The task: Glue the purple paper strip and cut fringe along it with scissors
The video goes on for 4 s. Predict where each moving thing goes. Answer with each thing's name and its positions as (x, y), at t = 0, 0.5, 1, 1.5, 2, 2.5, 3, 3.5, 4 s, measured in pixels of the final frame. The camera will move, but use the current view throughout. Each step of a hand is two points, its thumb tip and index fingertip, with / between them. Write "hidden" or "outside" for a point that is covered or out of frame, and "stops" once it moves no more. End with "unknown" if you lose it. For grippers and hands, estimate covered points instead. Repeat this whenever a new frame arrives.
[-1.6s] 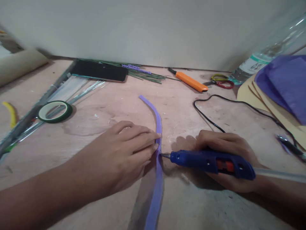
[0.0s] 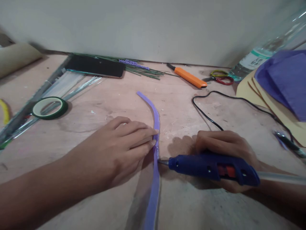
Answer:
purple paper strip: (156, 136) (157, 136) (149, 140) (139, 146) (132, 150) (142, 163) (160, 172) (161, 180) (164, 183)
blue hot glue gun: (211, 167) (242, 210) (214, 124) (216, 123) stops
right hand: (205, 176)/(202, 162) (224, 194)/(217, 187) (228, 126)/(216, 112) (185, 172)/(182, 138) (170, 163)/(158, 128) (170, 170)/(173, 163) (180, 172)/(185, 176) (179, 185)/(184, 189) (180, 188)/(172, 170)

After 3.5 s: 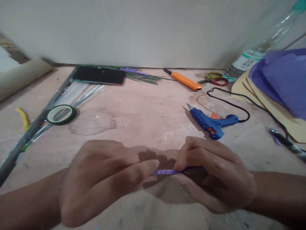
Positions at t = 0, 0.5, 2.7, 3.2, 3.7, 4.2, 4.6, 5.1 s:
purple paper strip: (158, 172) (160, 175) (157, 178) (157, 178) (154, 170) (133, 147) (129, 149) (129, 149)
right hand: (173, 177)/(177, 179) (174, 180)/(165, 162) (169, 181)/(166, 184) (164, 194)/(163, 180) (184, 140)/(187, 149) (171, 140)/(177, 152) (165, 156)/(171, 168) (171, 147)/(171, 148)

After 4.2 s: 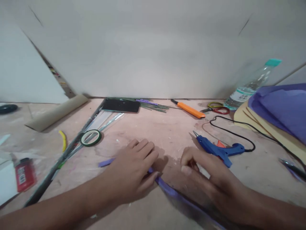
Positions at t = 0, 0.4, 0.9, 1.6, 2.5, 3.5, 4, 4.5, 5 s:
purple paper strip: (150, 171) (147, 172) (147, 172) (147, 172) (147, 172) (165, 180) (170, 184) (172, 187) (165, 179)
black smartphone: (121, 105) (123, 107) (125, 104) (179, 181) (138, 109) (116, 107) stops
left hand: (160, 171)/(154, 170) (128, 114)/(129, 105) (126, 113)/(120, 98) (170, 195)/(173, 144) (136, 123)/(125, 100) (182, 198)/(173, 192) (177, 187)/(174, 190) unknown
right hand: (183, 166)/(189, 179) (178, 182)/(185, 195) (183, 174)/(184, 174) (189, 167)/(179, 157) (188, 165)/(177, 150) (181, 187)/(180, 194) (188, 194)/(188, 182) (180, 190)/(179, 192) (212, 152)/(217, 159)

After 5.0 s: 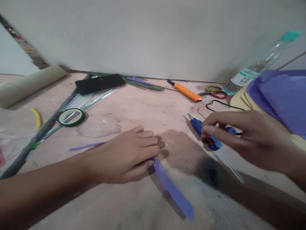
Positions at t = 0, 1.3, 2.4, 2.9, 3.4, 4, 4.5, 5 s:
purple paper strip: (152, 160) (160, 170) (152, 161) stops
blue hot glue gun: (207, 134) (210, 139) (225, 179) (213, 175) stops
left hand: (157, 159)/(153, 164) (156, 159)/(160, 174) (162, 165)/(161, 171) (160, 162)/(156, 170) stops
right hand: (204, 133)/(208, 141) (201, 143)/(202, 142) (227, 188)/(209, 168) (203, 171)/(200, 169) (197, 164)/(200, 167) (199, 165)/(202, 166) (199, 165)/(201, 166) (198, 162)/(203, 166)

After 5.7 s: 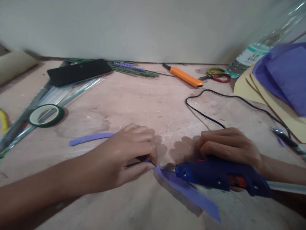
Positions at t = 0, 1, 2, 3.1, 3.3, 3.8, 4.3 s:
purple paper strip: (146, 159) (147, 160) (152, 167) (157, 153) (157, 156) (153, 152) (143, 148)
blue hot glue gun: (220, 176) (225, 179) (229, 156) (221, 120) stops
left hand: (157, 163)/(153, 170) (155, 162)/(154, 169) (155, 162)/(155, 172) (148, 157)/(149, 157) (153, 161)/(148, 161) (149, 148)/(148, 156) (151, 151)/(151, 150)
right hand: (201, 158)/(206, 163) (208, 159)/(211, 166) (220, 140)/(218, 139) (156, 158)/(158, 150) (158, 160)/(161, 154) (158, 155)/(162, 155) (155, 151)/(165, 153)

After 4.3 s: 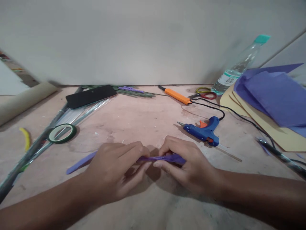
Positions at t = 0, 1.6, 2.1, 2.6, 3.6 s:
purple paper strip: (142, 159) (155, 166) (154, 168) (155, 169) (138, 165)
left hand: (149, 161)/(149, 161) (153, 172)/(148, 172) unknown
right hand: (153, 161)/(161, 163) (155, 178)/(157, 169) (157, 179)/(158, 169) (159, 171)/(160, 175) (181, 121)/(181, 105)

